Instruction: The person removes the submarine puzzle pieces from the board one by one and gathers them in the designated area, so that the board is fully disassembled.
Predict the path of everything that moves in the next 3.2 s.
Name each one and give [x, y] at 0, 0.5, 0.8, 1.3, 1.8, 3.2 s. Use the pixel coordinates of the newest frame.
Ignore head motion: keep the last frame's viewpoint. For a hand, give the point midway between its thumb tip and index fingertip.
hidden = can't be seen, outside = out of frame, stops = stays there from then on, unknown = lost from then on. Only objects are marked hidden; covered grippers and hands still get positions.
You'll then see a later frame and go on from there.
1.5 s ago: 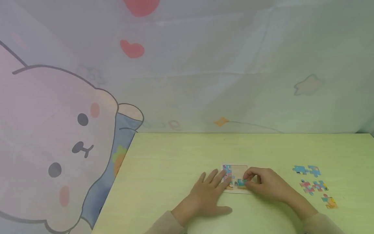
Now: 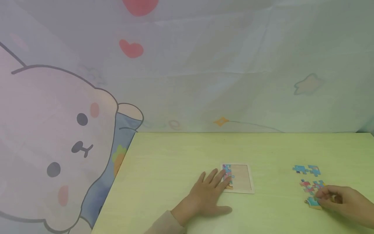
right hand: [308, 194] [301, 187] [285, 181] [247, 169] [227, 168] [229, 165]

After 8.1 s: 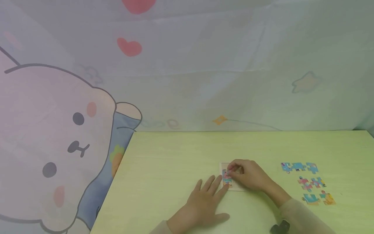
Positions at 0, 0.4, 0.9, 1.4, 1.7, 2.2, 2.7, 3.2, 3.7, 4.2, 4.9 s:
pink and blue puzzle piece: [227, 173] [236, 174] [263, 175] [283, 181] [289, 184] stops
right hand: [224, 170] [234, 169] [259, 169] [277, 175] [283, 177] [284, 175] [270, 172] [245, 172] [228, 177] [226, 179] [224, 177]

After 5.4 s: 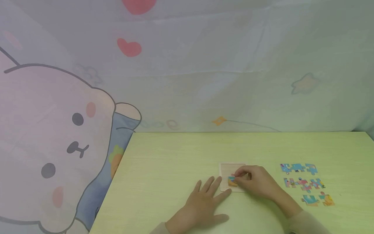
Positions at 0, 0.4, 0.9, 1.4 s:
orange and blue corner puzzle piece: [233, 181] [252, 184] [281, 192] [294, 200]
right hand: [230, 175] [248, 177] [275, 184] [286, 189]

